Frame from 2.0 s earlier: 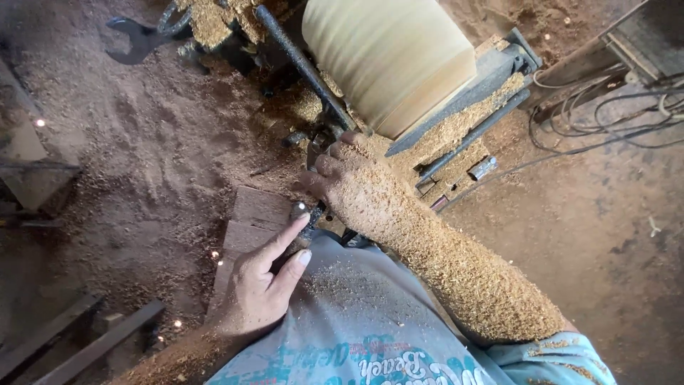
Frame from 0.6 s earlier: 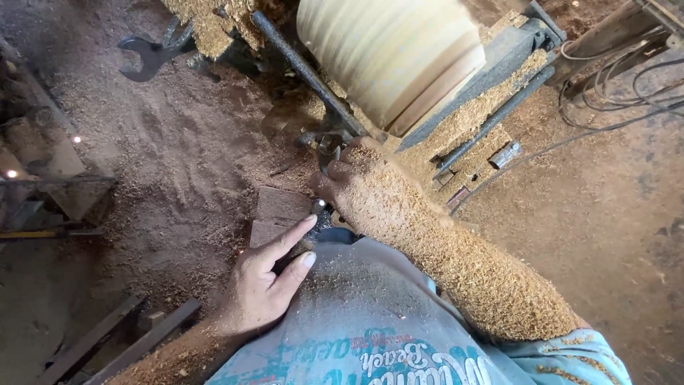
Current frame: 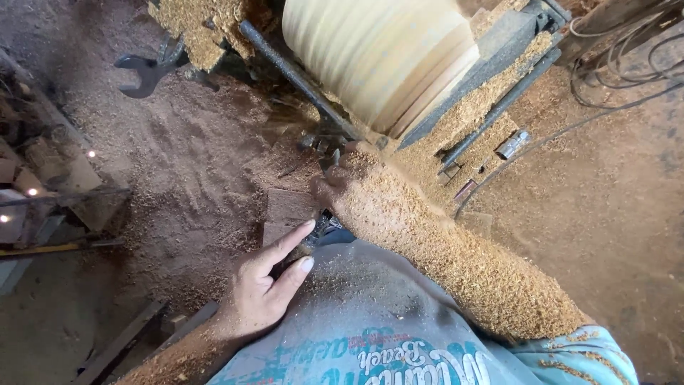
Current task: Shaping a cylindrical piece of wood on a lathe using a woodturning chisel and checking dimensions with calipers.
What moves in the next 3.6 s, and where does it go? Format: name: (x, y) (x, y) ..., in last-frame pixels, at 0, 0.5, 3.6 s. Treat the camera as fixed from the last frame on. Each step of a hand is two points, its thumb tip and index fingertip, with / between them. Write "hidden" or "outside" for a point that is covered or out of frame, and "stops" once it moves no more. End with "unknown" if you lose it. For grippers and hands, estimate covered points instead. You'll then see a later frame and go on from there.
right hand: (329, 190)/(323, 186) (332, 190)/(326, 185) (311, 191)/(309, 191)

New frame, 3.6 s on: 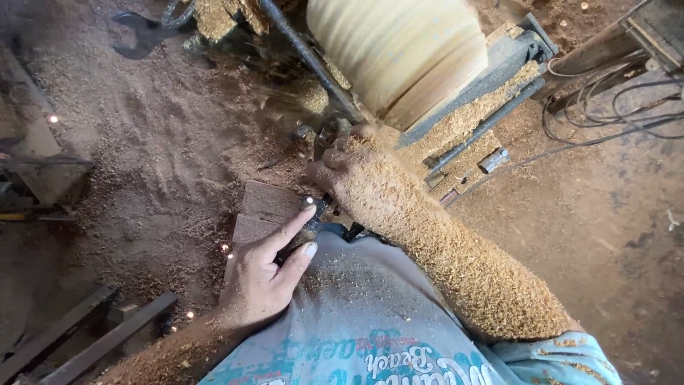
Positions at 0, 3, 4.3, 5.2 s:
dark woodturning chisel: (322, 207) (333, 197) stops
left hand: (311, 248)/(311, 209) (312, 239)/(318, 202) (309, 236)/(316, 199) (310, 234)/(319, 197)
right hand: (316, 169)/(314, 170) (341, 172)/(339, 171) (350, 162)/(346, 161) (345, 163)/(348, 164)

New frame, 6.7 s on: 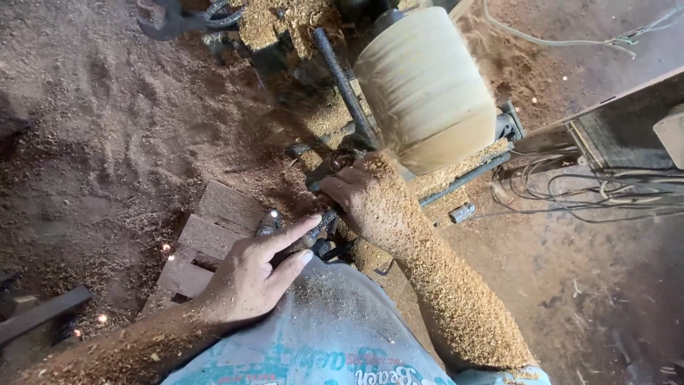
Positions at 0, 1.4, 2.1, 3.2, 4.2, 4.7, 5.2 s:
left hand: (305, 257)/(317, 216) (297, 249)/(308, 208) (299, 245)/(313, 204) (301, 239)/(316, 200) (300, 240)/(316, 202) (305, 245)/(315, 205) (305, 246)/(312, 208)
right hand: (321, 190)/(325, 190) (309, 186)/(315, 183) (332, 184)/(333, 189) (343, 180)/(340, 184) (329, 186)/(337, 184) (326, 179)/(326, 184) (331, 189)/(323, 178)

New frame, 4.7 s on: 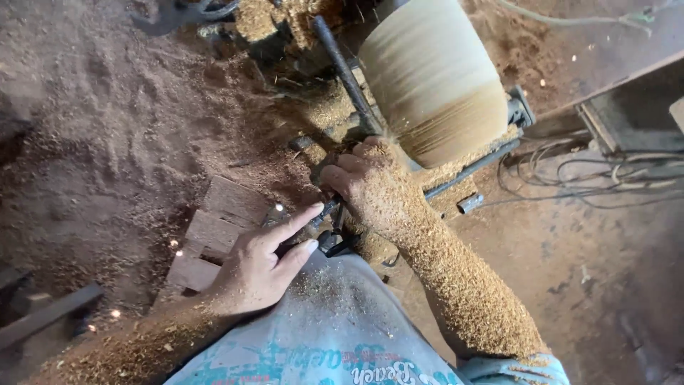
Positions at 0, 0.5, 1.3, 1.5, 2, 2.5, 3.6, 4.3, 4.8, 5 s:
dark woodturning chisel: (330, 205) (326, 211) (331, 206) (332, 207) (331, 207) (332, 205) (332, 196) (287, 188) (227, 117) (190, 130)
left hand: (310, 246)/(319, 204) (311, 247)/(316, 208) (313, 246)/(321, 207) (314, 246)/(321, 206) (313, 244)/(323, 206) (311, 243)/(323, 204) (299, 228)/(323, 193) (255, 222)/(283, 181) (180, 140)/(230, 118) (171, 157)/(207, 138)
right hand: (329, 178)/(329, 182) (335, 187)/(326, 176) (339, 183)/(338, 182) (340, 174)/(335, 173) (337, 181)/(335, 176) (345, 176)/(340, 176) (342, 172)/(340, 165) (297, 158)/(289, 149) (241, 95)/(238, 73) (190, 141)/(189, 108)

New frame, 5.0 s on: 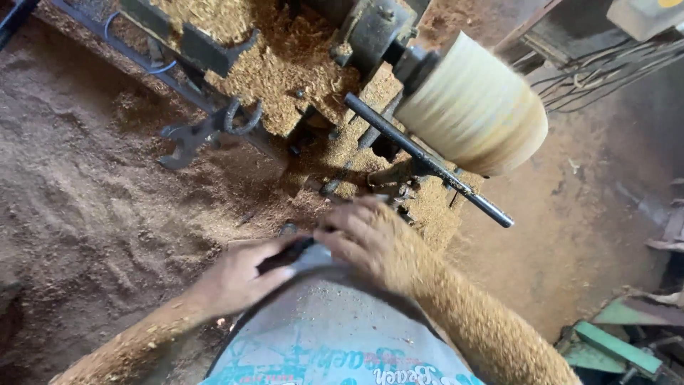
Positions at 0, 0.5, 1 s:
dark woodturning chisel: (305, 242) (362, 181) (372, 161)
left hand: (291, 270)/(299, 235) (353, 196)/(354, 177) (365, 145)/(366, 136)
right hand: (328, 256)/(321, 231) (434, 277)/(435, 268) (468, 306)/(463, 301)

